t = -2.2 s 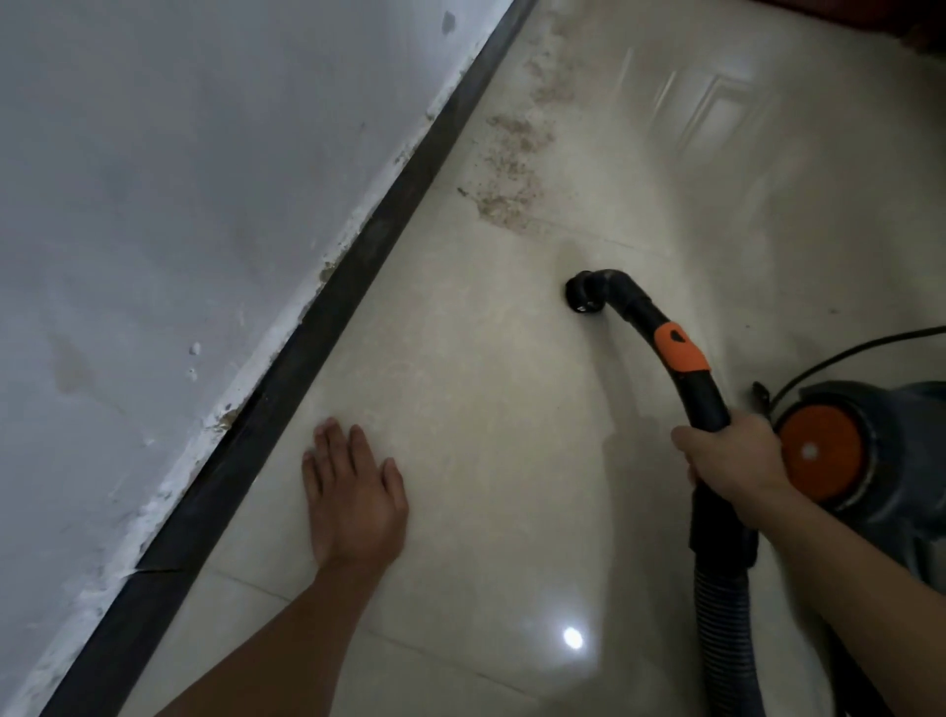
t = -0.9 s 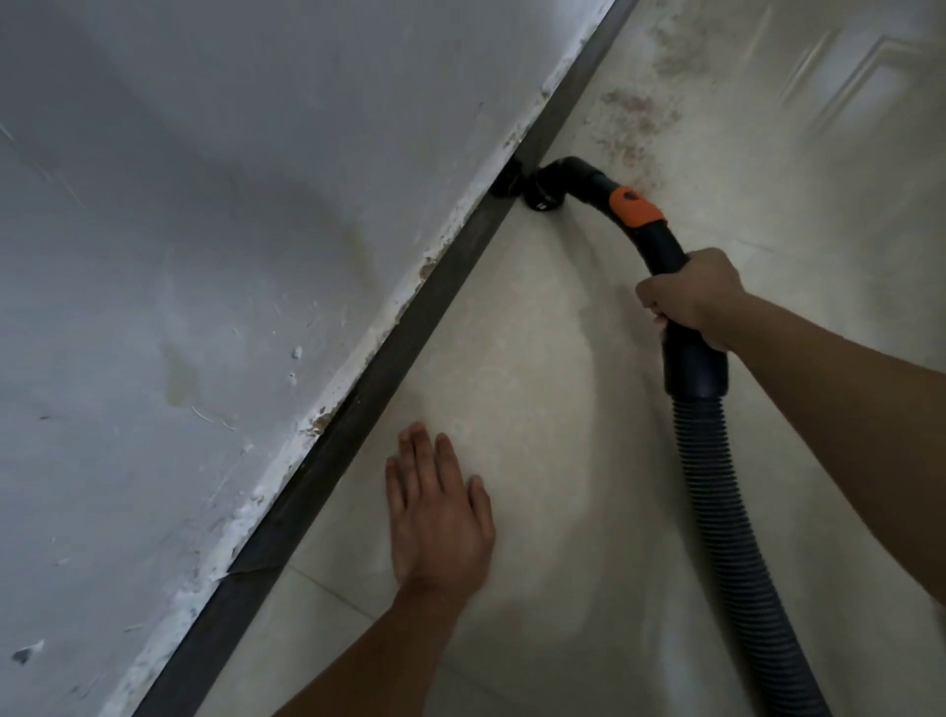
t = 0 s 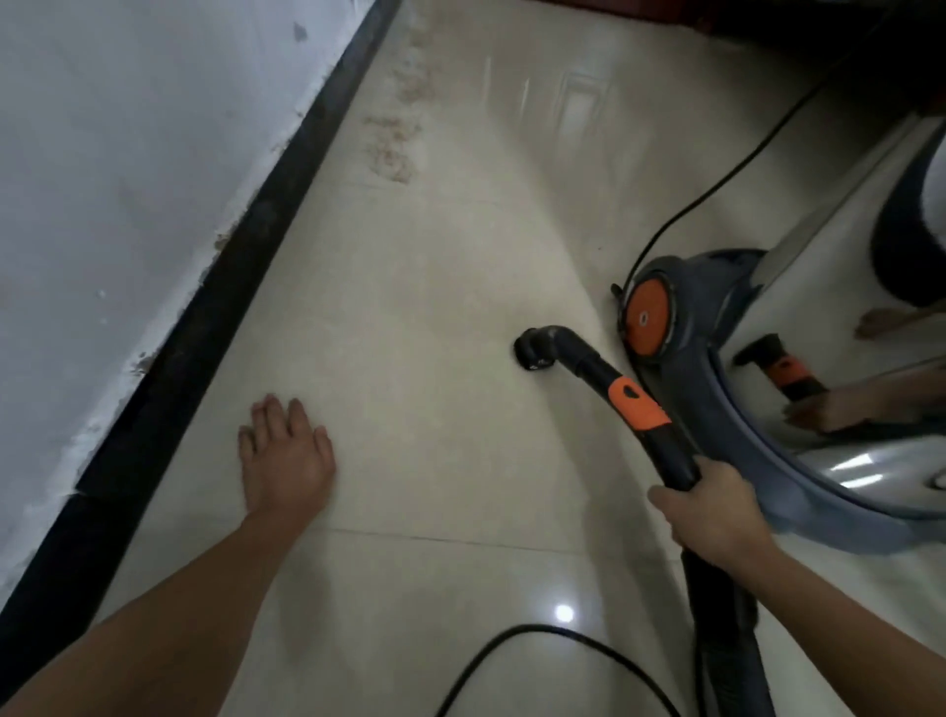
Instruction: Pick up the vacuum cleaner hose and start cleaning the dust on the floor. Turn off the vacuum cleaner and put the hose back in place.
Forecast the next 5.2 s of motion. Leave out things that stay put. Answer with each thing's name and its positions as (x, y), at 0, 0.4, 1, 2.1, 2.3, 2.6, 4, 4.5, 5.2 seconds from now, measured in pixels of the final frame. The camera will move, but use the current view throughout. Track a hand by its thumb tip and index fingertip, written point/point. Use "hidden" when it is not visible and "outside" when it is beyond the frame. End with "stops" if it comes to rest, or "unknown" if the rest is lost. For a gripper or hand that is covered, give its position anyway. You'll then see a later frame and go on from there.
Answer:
black vacuum hose with orange collar and brush nozzle: (637, 405) (602, 285) (671, 537) (605, 393) (733, 370) hidden outside outside outside
grey and steel canister vacuum cleaner: (843, 347) (843, 347) (843, 347) (843, 347) (843, 347) (843, 347) (762, 87) (729, 68) (693, 61)
left hand: (315, 438)/(286, 422) (296, 577)/(276, 563) (298, 604)/(276, 566) (508, 263)/(527, 322) (617, 124)/(635, 217) unknown
right hand: (657, 503)/(671, 502) (585, 351)/(610, 341) (739, 670)/(749, 662) (728, 602)/(720, 531) outside unknown

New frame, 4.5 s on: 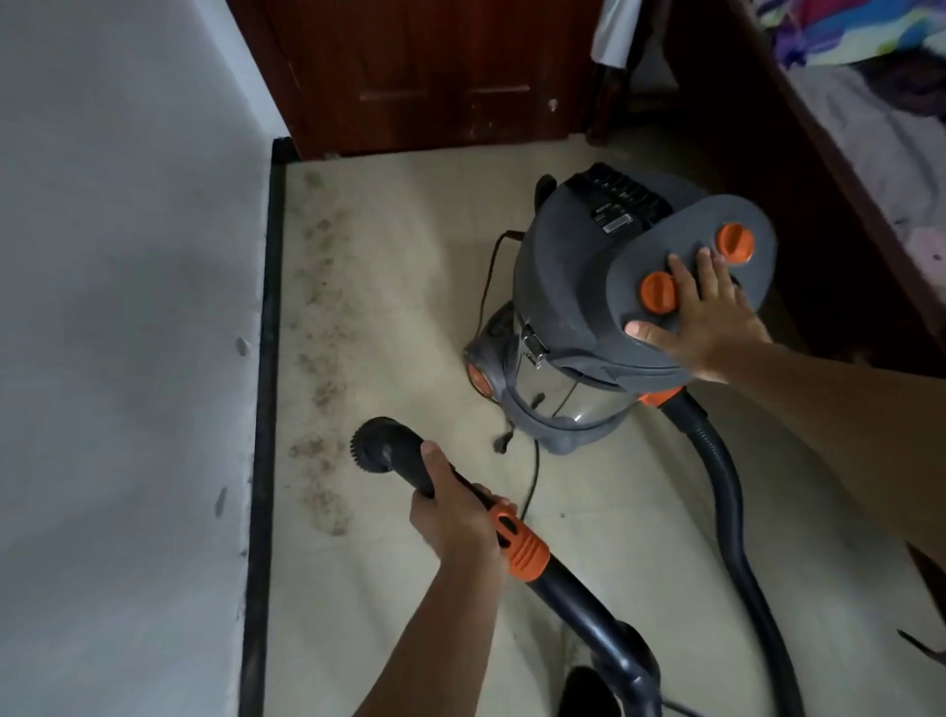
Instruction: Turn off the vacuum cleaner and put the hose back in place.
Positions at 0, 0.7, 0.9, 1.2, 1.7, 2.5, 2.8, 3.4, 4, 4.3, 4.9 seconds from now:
black vacuum hose with orange collar and brush nozzle: (519, 543) (527, 462) (493, 490) (424, 567) (488, 623) (523, 531) (450, 550) (424, 527) (397, 528) (380, 551) (350, 538)
grey and steel canister vacuum cleaner: (606, 310) (582, 242) (570, 248) stops
left hand: (437, 444)/(468, 481) (444, 390)/(477, 421) (416, 413)/(447, 443) (351, 493)/(374, 517) (381, 662)/(380, 650) (374, 614)/(365, 598) (356, 612)/(347, 599) (317, 630)/(306, 614) stops
right hand: (627, 322)/(675, 253) (626, 207)/(668, 168) (600, 281)/(629, 236) (488, 558)/(493, 549) (519, 700)/(529, 685) (531, 577)/(536, 573) (477, 589)/(481, 584) (445, 566)/(448, 562) (418, 566)/(423, 557) (409, 590)/(407, 586) (381, 574)/(382, 570)

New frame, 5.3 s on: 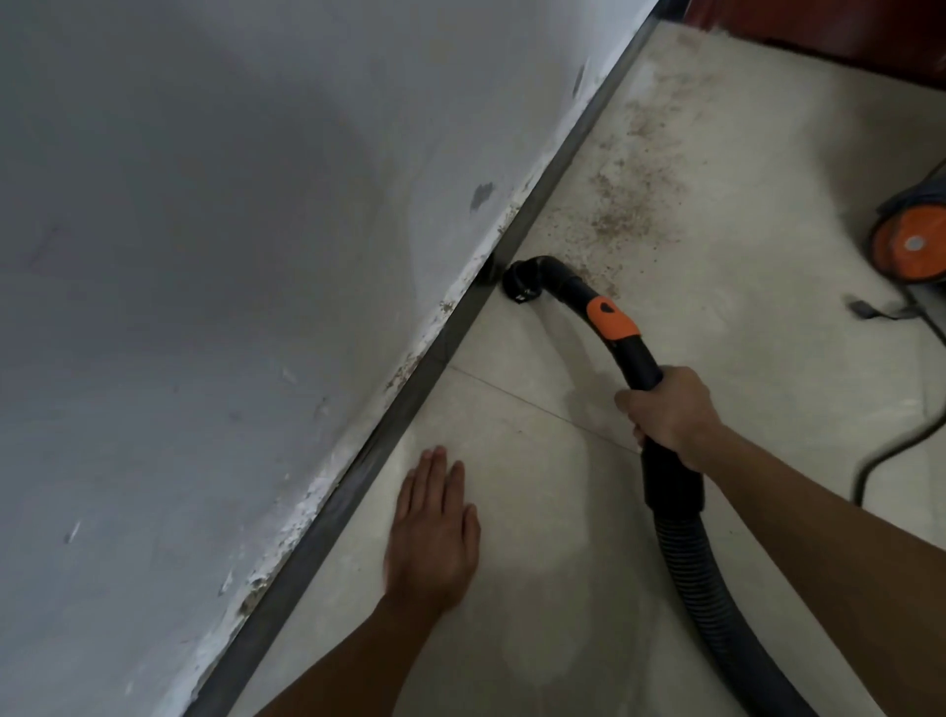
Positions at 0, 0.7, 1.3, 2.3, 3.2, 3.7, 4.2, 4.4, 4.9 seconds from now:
black vacuum hose with orange collar and brush nozzle: (612, 319) (702, 533) (696, 474) (748, 413) (695, 336) (659, 343) (631, 305) (629, 278) (614, 314)
left hand: (469, 508)/(453, 471) (453, 508)/(444, 483) (461, 485)/(454, 451) (507, 443)/(474, 416) stops
right hand: (619, 402)/(630, 397) (752, 656)/(761, 650) (719, 583)/(731, 577) (755, 506)/(767, 513) (694, 412)/(704, 415) (667, 423)/(678, 427) (637, 381)/(645, 382) (631, 346)/(638, 349) (634, 399)/(644, 396)

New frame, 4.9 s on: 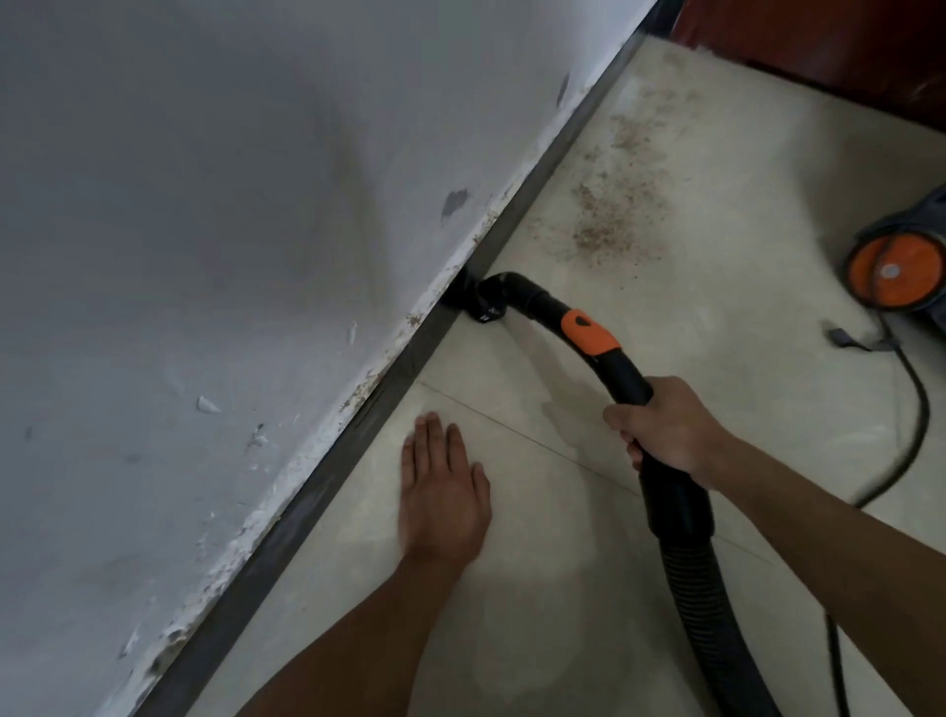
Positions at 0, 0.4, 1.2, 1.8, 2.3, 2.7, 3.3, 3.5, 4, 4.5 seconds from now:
black vacuum hose with orange collar and brush nozzle: (590, 333) (762, 413) (763, 279) (747, 265) (736, 254) (710, 288) (666, 273) (658, 205) (666, 262) (838, 257)
left hand: (474, 467)/(445, 437) (477, 465)/(448, 438) (553, 336)/(518, 319) (552, 333)/(517, 317) (552, 332)/(516, 310) (555, 330)/(517, 311) (553, 332)/(519, 314) (551, 336)/(519, 320) (555, 325)/(524, 307) (574, 293)/(545, 278)
right hand: (609, 424)/(619, 421) (772, 509)/(791, 520) (753, 353)/(763, 357) (751, 334)/(762, 335) (750, 317)/(764, 317) (746, 355)/(754, 346) (698, 337)/(707, 326) (672, 267)/(684, 265) (694, 324)/(705, 314) (835, 325)/(849, 329)

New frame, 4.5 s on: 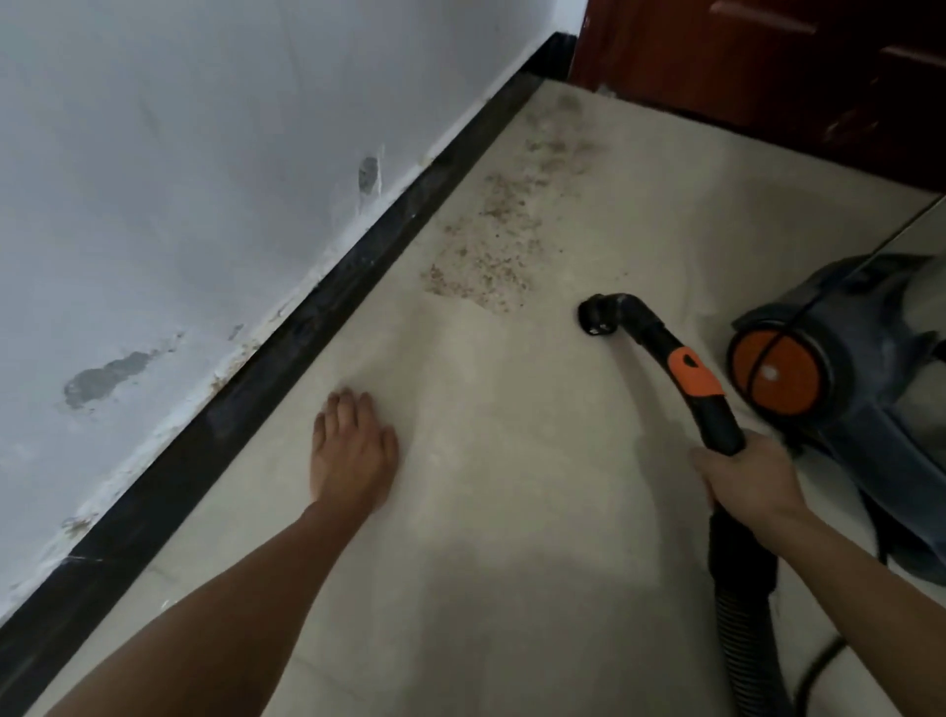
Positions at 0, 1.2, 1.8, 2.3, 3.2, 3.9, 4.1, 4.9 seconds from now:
black vacuum hose with orange collar and brush nozzle: (693, 373) (621, 327) (581, 324) (546, 338) (521, 296) (688, 362) (726, 336) (642, 302)
left hand: (382, 423)/(359, 398) (418, 362)/(384, 347) (417, 368)/(385, 350) (418, 367)/(386, 348) (419, 367)/(387, 351) (421, 364)/(391, 341) (427, 358)/(404, 334) (446, 305)/(419, 286)
right hand: (693, 459)/(707, 467) (629, 395)/(641, 396) (593, 392)/(601, 382) (567, 407)/(572, 391) (547, 358)/(553, 346) (690, 443)/(706, 445) (712, 413)/(726, 422) (654, 369)/(667, 359)

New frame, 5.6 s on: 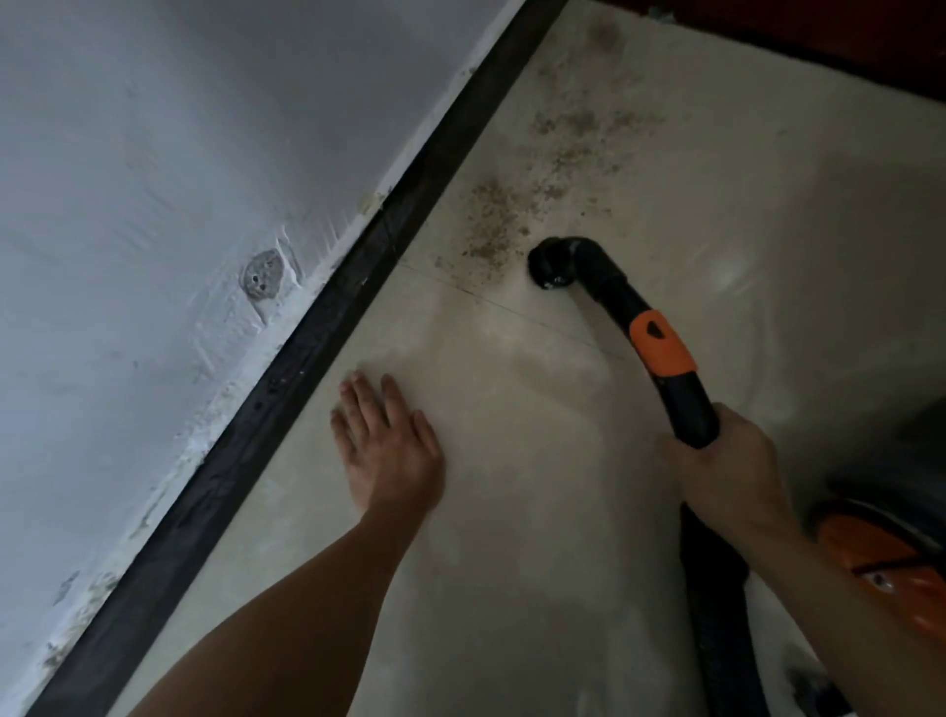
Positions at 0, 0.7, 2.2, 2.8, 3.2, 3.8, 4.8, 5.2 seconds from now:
black vacuum hose with orange collar and brush nozzle: (662, 344) (589, 243) (624, 313) (743, 387) (785, 275) (686, 258) (575, 149) (636, 183)
left hand: (415, 410)/(375, 374) (416, 414)/(383, 384) (417, 419)/(383, 392) (447, 367)/(433, 340) (459, 351)/(439, 322) (453, 355)/(438, 317) stops
right hand: (663, 443)/(680, 445) (593, 334)/(608, 332) (631, 390)/(651, 399) (723, 481)/(741, 484) (756, 363)/(769, 369) (674, 346)/(682, 347) (573, 226)/(586, 227) (646, 266)/(655, 267)

